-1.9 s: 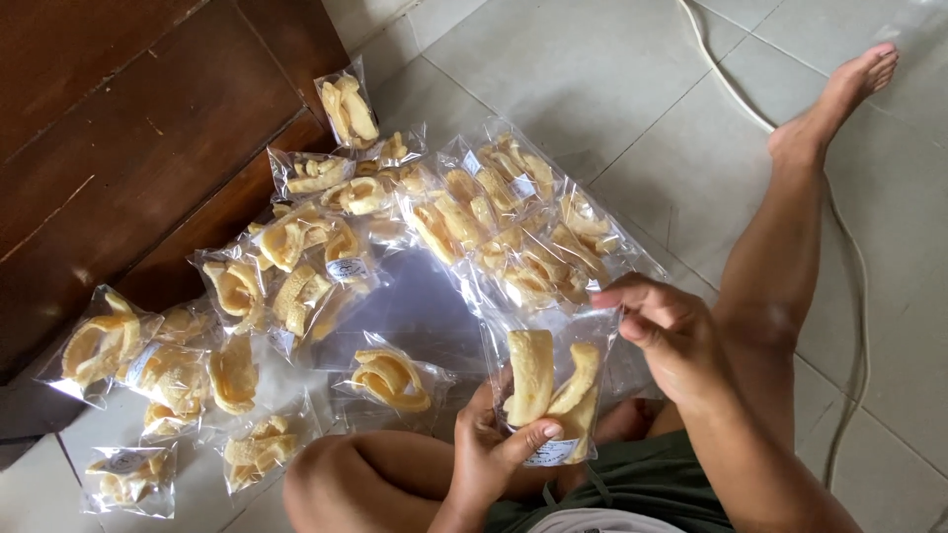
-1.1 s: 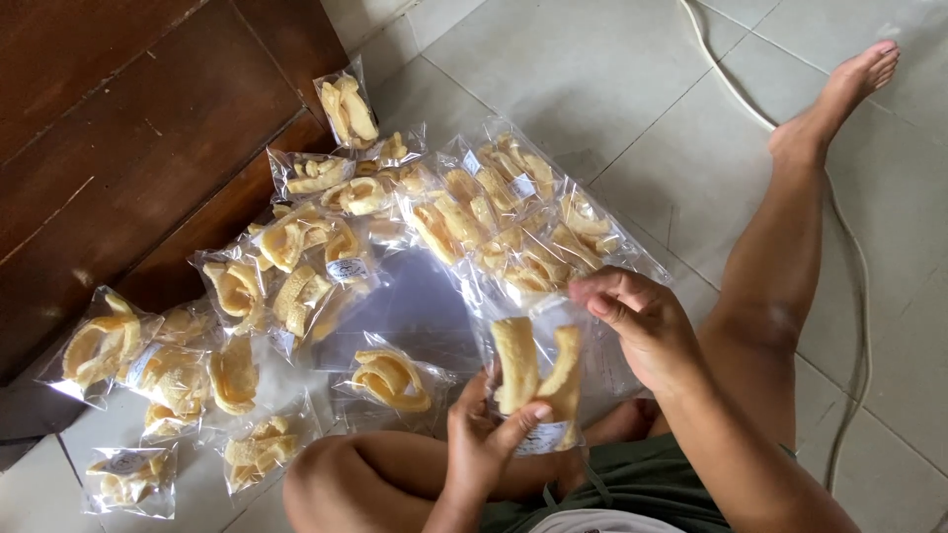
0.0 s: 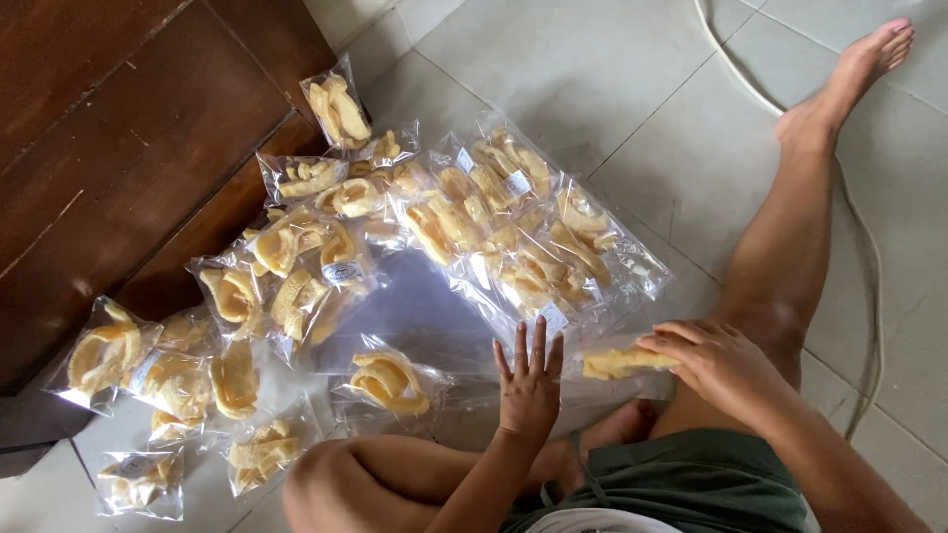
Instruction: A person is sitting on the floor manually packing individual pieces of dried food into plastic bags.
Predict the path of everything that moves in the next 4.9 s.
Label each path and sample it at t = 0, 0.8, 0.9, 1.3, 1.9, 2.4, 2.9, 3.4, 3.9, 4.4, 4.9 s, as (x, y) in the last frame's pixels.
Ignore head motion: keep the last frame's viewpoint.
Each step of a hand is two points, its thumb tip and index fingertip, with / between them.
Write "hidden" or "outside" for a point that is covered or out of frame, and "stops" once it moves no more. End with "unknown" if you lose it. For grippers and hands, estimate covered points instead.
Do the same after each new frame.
small clear packet of long yellow crackers: (625, 361) (592, 357) (580, 358) (524, 310) (511, 305) (506, 306) (501, 287) stops
left hand: (542, 377)/(555, 335) (530, 337)/(527, 327) (532, 342)/(529, 331) (537, 356)/(536, 335) (531, 374)/(538, 333) (500, 344)/(499, 349) (501, 355)/(505, 364) (487, 333)/(499, 344) (492, 328)/(491, 332) (495, 330)/(496, 336) (495, 335)/(501, 343)
right hand: (677, 369)/(644, 340) (629, 381)/(613, 344) (610, 381)/(602, 345) (537, 352)/(528, 323) (526, 340)/(517, 310) (543, 349)/(498, 338) (536, 315)/(509, 293) (620, 356)/(613, 333) (620, 280)/(617, 266) (625, 286)/(626, 273) (569, 394)/(555, 373)

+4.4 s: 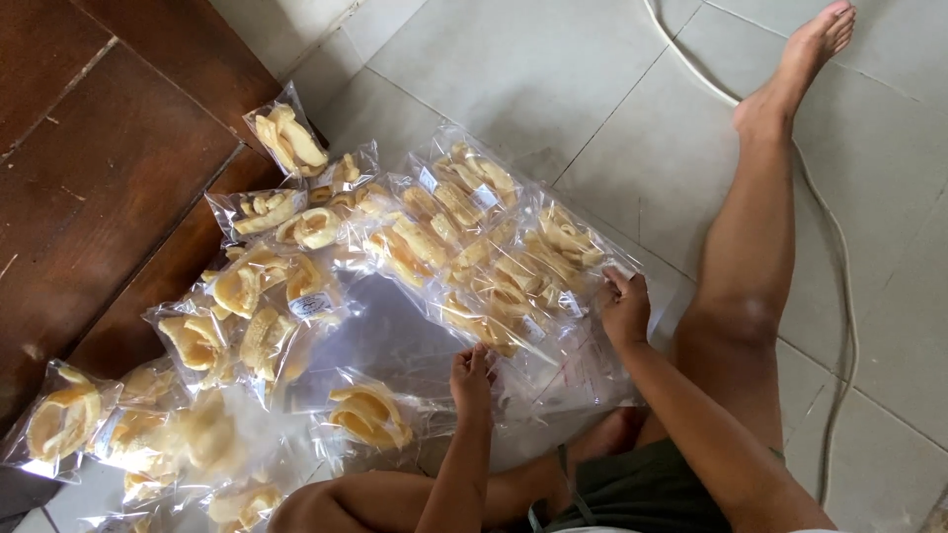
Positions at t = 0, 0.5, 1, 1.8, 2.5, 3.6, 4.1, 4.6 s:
small clear packet of curved yellow crackers: (370, 416) (370, 416) (370, 416) (370, 416) (364, 383) (439, 389) (575, 334) (600, 379)
left hand: (478, 342)/(481, 348) (479, 348)/(485, 354) (477, 346)/(481, 357) (455, 353)/(450, 357) (377, 374)/(307, 381) (387, 404)/(374, 349) (467, 379)/(429, 331) (512, 385)/(515, 359)
right hand: (604, 285)/(603, 272) (558, 400)/(542, 380) (501, 362)/(483, 335) (498, 359)/(483, 331) (569, 370)/(552, 349) (560, 377)/(551, 326) (629, 379)/(617, 327) (643, 405)/(617, 364)

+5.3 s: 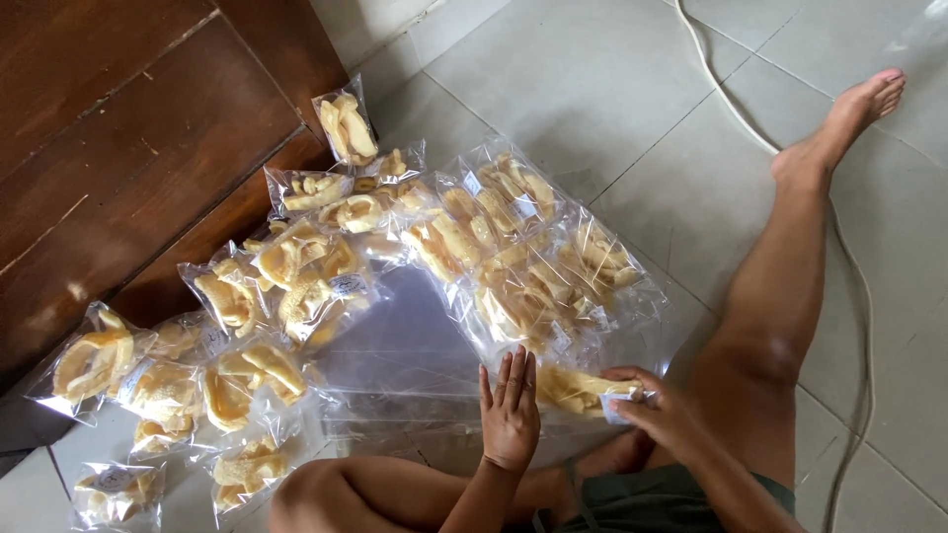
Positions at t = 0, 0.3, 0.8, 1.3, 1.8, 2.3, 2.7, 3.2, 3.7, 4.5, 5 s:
small clear packet of curved yellow crackers: (587, 392) (596, 388) (602, 378) (556, 379) (512, 352) (502, 336) (496, 336) (497, 334) (491, 328) stops
left hand: (526, 393)/(529, 355) (528, 390)/(526, 355) (524, 384)/(527, 354) (531, 390)/(530, 356) (542, 406)/(546, 390) (506, 343)/(465, 345) (502, 349)/(464, 349) (512, 348)/(470, 342) (505, 334)/(451, 331) (557, 341)/(549, 301) (596, 338)/(598, 297)
right hand: (617, 409)/(608, 379) (629, 400)/(617, 371) (637, 393)/(624, 364) (581, 405)/(582, 379) (537, 394)/(541, 354) (534, 385)/(529, 366) (521, 378)/(529, 353) (548, 380)/(542, 361) (562, 395)/(567, 363) (572, 355)/(569, 349) (586, 338)/(599, 314)

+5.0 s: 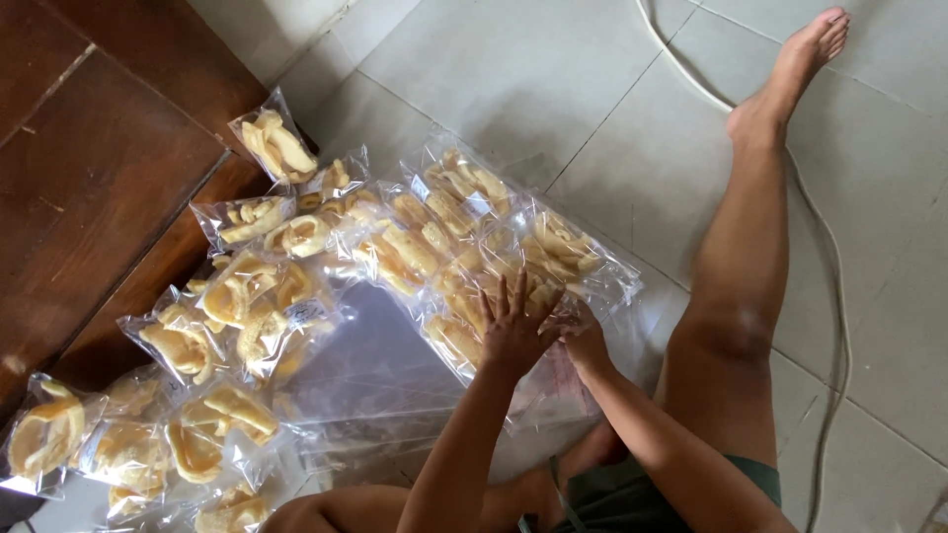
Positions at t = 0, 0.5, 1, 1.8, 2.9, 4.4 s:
small clear packet of long yellow crackers: (466, 325) (466, 325) (466, 325) (466, 325) (466, 325) (509, 293)
small clear packet of curved yellow crackers: (453, 341) (453, 341) (453, 341) (453, 341) (453, 341) (485, 307)
large clear bag filled with cracker packets: (486, 262) (480, 256) (480, 259) (473, 266) (464, 275) (610, 286)
left hand: (565, 331)/(562, 289) (568, 333)/(563, 293) (572, 330)/(568, 290) (499, 346)/(447, 319) (481, 405)/(440, 361) (526, 348)/(493, 313)
right hand: (559, 329)/(570, 302) (576, 299)/(582, 274) (556, 320)/(586, 293) (567, 363)/(574, 344) (719, 24)/(735, 12) (731, 209)/(717, 157)

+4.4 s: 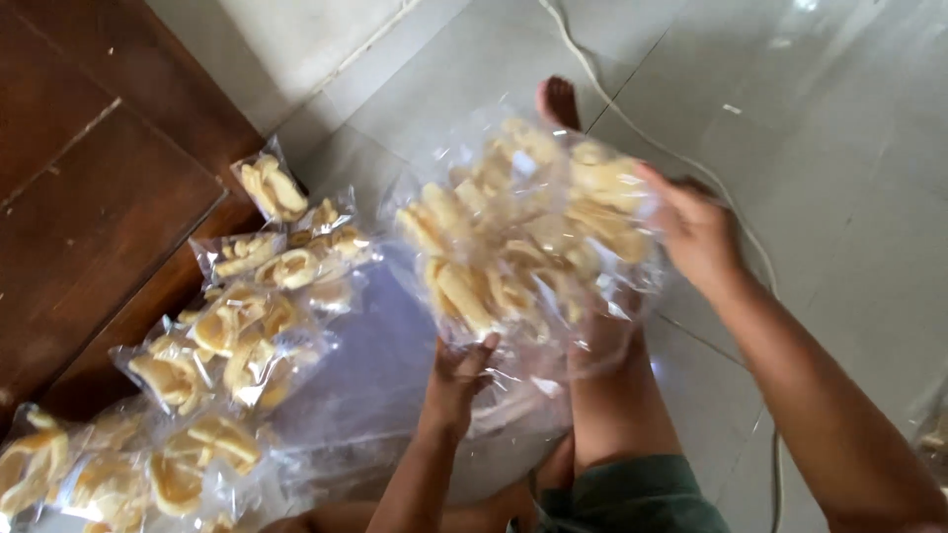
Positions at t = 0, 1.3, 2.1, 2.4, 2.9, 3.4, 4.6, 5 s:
small clear packet of long yellow crackers: (474, 289) (805, 407) hidden hidden hidden hidden hidden hidden
small clear packet of curved yellow crackers: (452, 301) (767, 390) hidden hidden hidden hidden hidden hidden
large clear bag filled with cracker packets: (526, 237) (883, 399) (802, 381) stops
large empty clear plastic bag: hidden (461, 327) (467, 370) (447, 363) (468, 314) (441, 351) (483, 375) (469, 315)
left hand: (492, 342)/(464, 316) (737, 429)/(715, 359) (449, 448)/(448, 437) (476, 454)/(483, 453) (456, 449)/(457, 428) (373, 437)/(430, 417) (402, 431)/(398, 409) (367, 315)/(315, 280)
right hand: (663, 214)/(647, 170) (756, 355)/(790, 320) (476, 367)/(478, 358) (456, 341)/(461, 337) (549, 221)/(543, 223) (548, 343)/(545, 345) (547, 293)/(552, 291) (557, 188)/(567, 191)

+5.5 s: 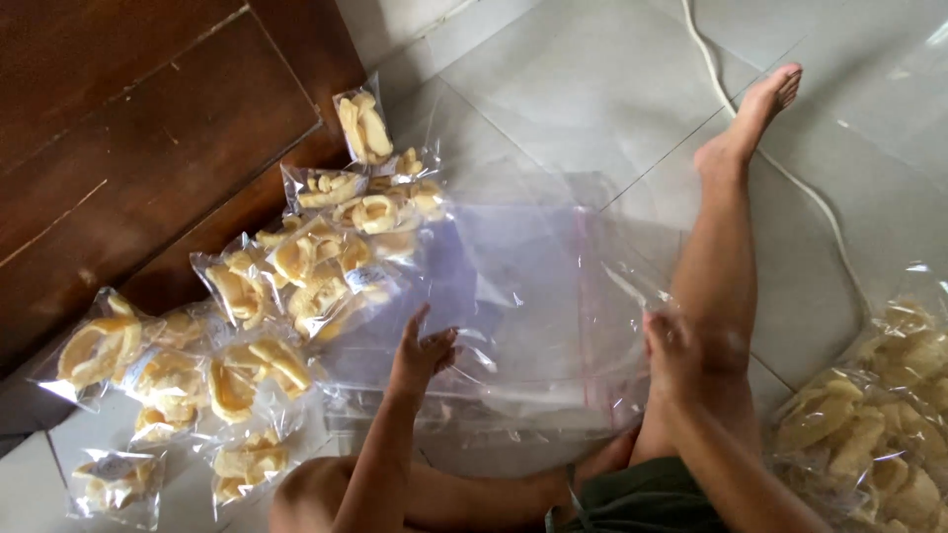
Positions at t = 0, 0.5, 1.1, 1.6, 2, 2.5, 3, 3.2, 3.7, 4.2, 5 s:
large empty clear plastic bag: (548, 326) (539, 323) (526, 309) stops
small clear packet of curled crackers with white label: hidden (321, 215) (321, 215) (324, 215) (364, 250) (543, 426) (543, 431) (539, 430) (541, 421) (577, 490) (505, 400)
left hand: (448, 333)/(419, 307) (456, 370)/(443, 354) (375, 284)/(364, 268) (338, 221)/(328, 213) (379, 279)/(373, 268) (470, 425)/(521, 414) (519, 433)/(494, 390) (543, 445)/(516, 396) (554, 435)/(518, 377) outside/(576, 448) (511, 427)/(506, 401)
right hand: (651, 311)/(649, 336) (626, 337)/(648, 332) (696, 332)/(715, 303) (677, 331)/(687, 304) (675, 320)/(681, 298) (580, 447)/(555, 362) (562, 453)/(555, 401) (556, 458)/(553, 405) (585, 423)/(606, 343) (618, 505)/(618, 487) (581, 423)/(566, 367)

